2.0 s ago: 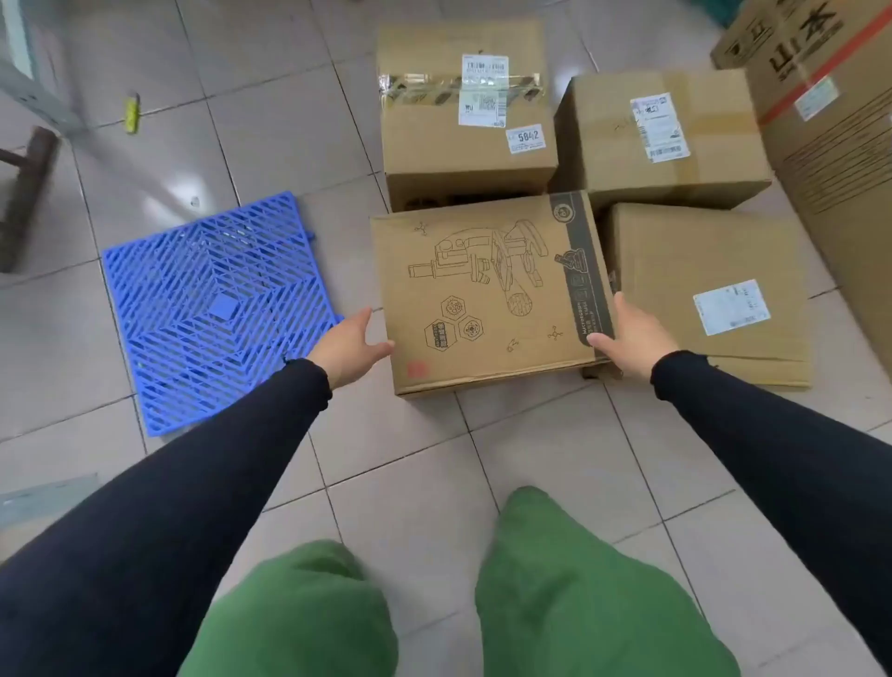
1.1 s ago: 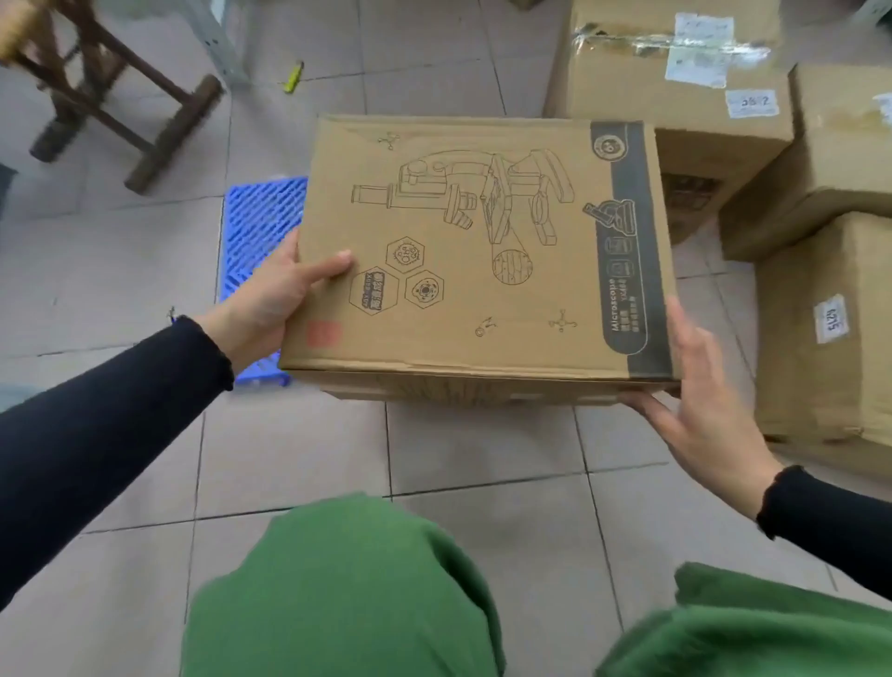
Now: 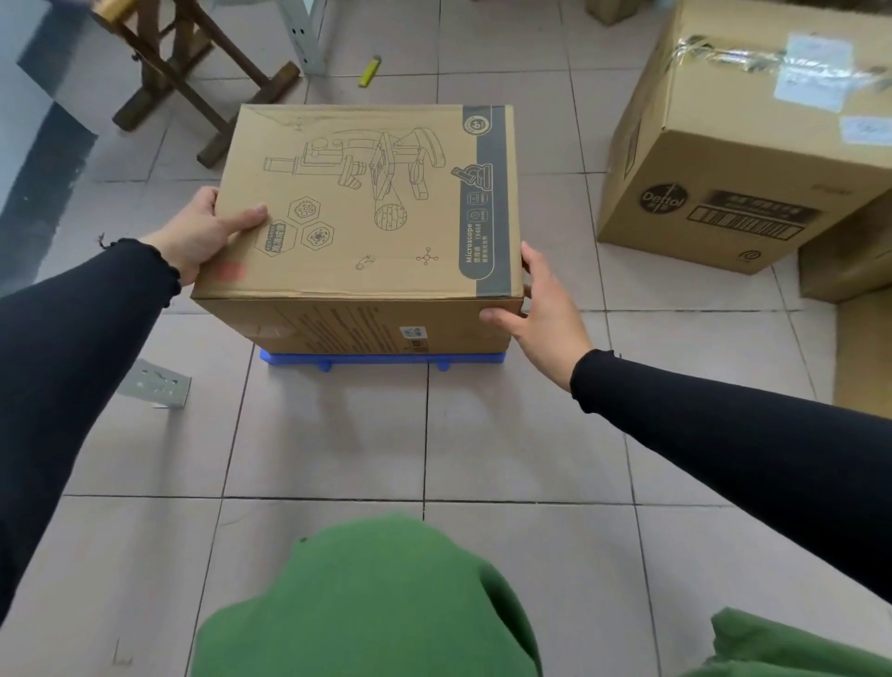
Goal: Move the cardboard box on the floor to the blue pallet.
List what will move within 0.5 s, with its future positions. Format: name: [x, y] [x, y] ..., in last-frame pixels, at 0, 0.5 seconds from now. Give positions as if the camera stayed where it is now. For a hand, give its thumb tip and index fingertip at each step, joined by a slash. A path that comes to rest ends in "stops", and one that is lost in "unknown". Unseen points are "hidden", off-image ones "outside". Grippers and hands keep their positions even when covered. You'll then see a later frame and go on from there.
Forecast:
cardboard box with microscope drawing: [369, 230] [389, 240]
left hand: [269, 209]/[246, 203] [458, 173]/[453, 115]
right hand: [482, 312]/[514, 243] [658, 277]/[670, 207]

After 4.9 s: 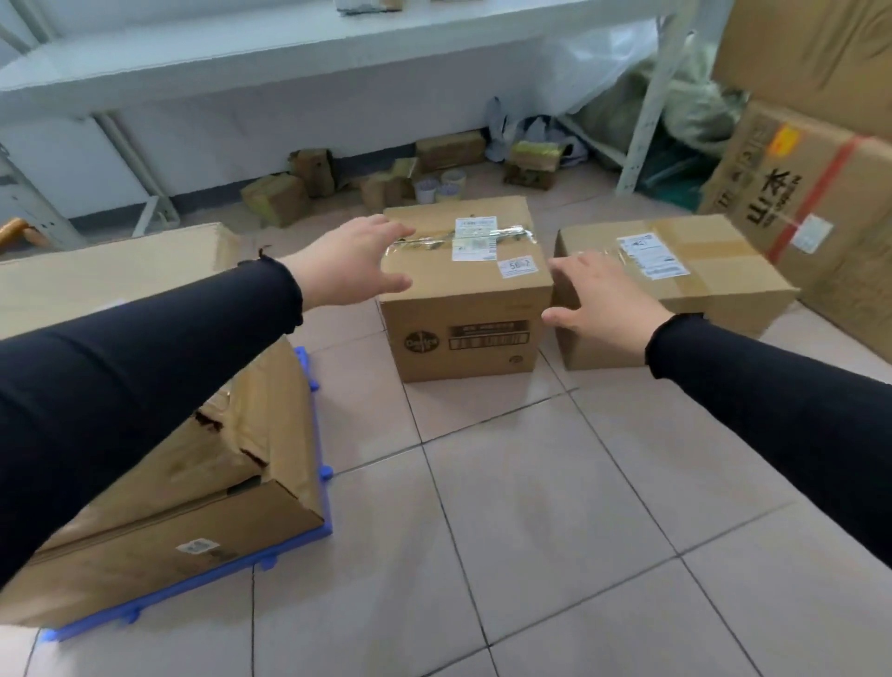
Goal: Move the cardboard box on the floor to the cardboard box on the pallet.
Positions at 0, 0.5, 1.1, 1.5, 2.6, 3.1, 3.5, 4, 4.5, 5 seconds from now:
cardboard box with brown tape: [672, 286] [672, 286] [661, 286] [682, 195] [46, 171] [10, 286] [44, 286] [24, 286] stops
left hand: [412, 279]/[412, 221] [607, 301]/[594, 261] [608, 286]/[577, 275] [615, 213]/[580, 188] outside outside outside outside [393, 226]/[378, 197] [367, 287]/[342, 288]
right hand: [542, 309]/[552, 257] [738, 334]/[766, 289] [731, 318]/[779, 295] [752, 230]/[807, 217] [98, 188]/[144, 99] outside/[37, 191] [55, 321]/[91, 235] [265, 249]/[283, 143] [484, 269]/[506, 205] [483, 348]/[503, 302]

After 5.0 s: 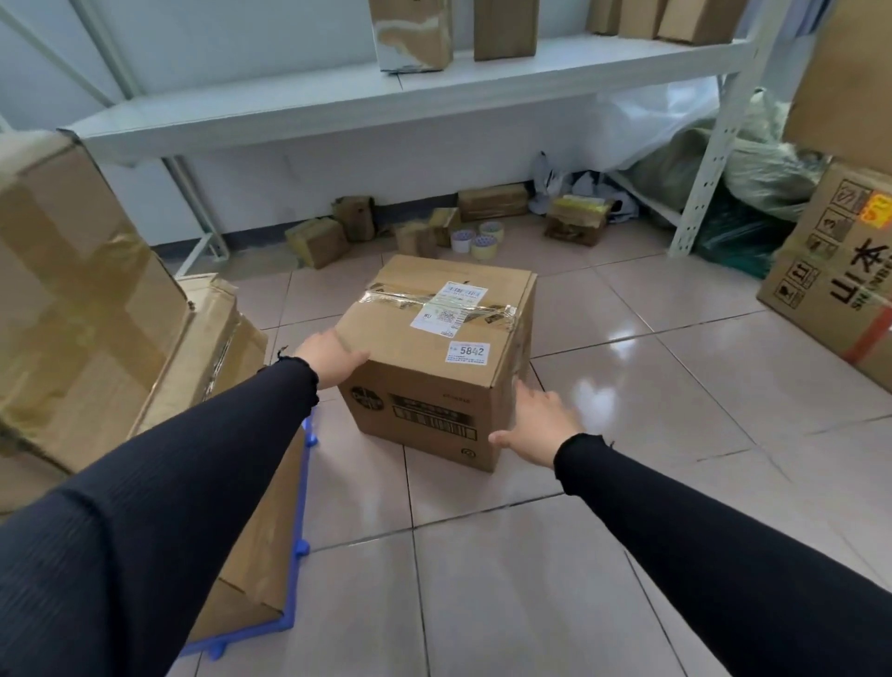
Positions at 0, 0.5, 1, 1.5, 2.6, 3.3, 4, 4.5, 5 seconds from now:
Dettol cardboard box: [436, 356] [446, 371] [488, 312] outside outside outside stops
left hand: [366, 347]/[343, 345] [367, 362]/[351, 382] [392, 279]/[383, 278] unknown
right hand: [488, 431]/[519, 377] [498, 434]/[523, 399] [544, 366]/[580, 338] outside unknown

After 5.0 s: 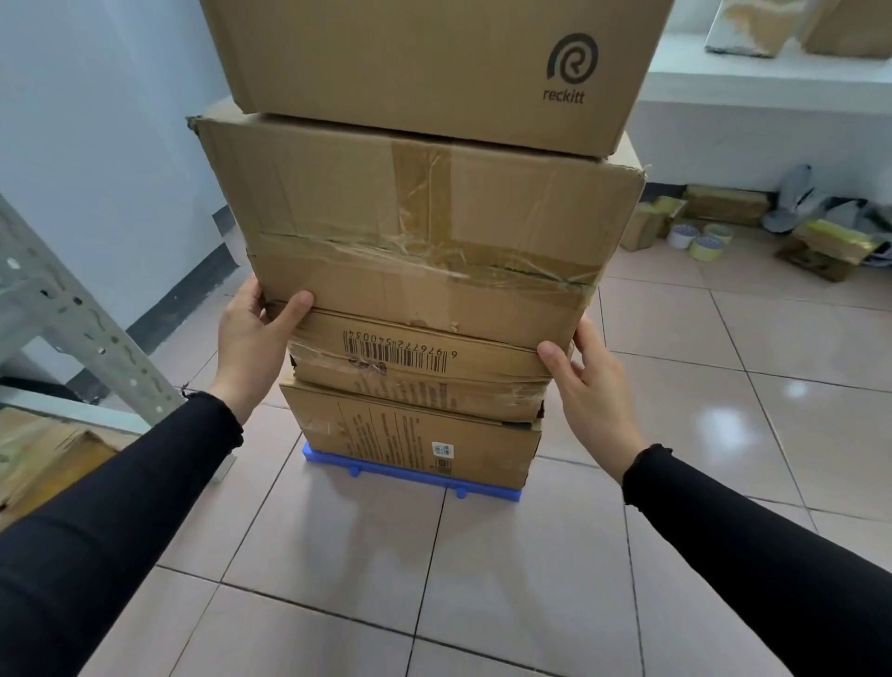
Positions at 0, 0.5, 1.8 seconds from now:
left hand: [308, 294]/[295, 272] [338, 374]/[309, 331] [329, 399]/[319, 367]
right hand: [546, 341]/[556, 302] [507, 416]/[547, 363] [515, 417]/[530, 381]

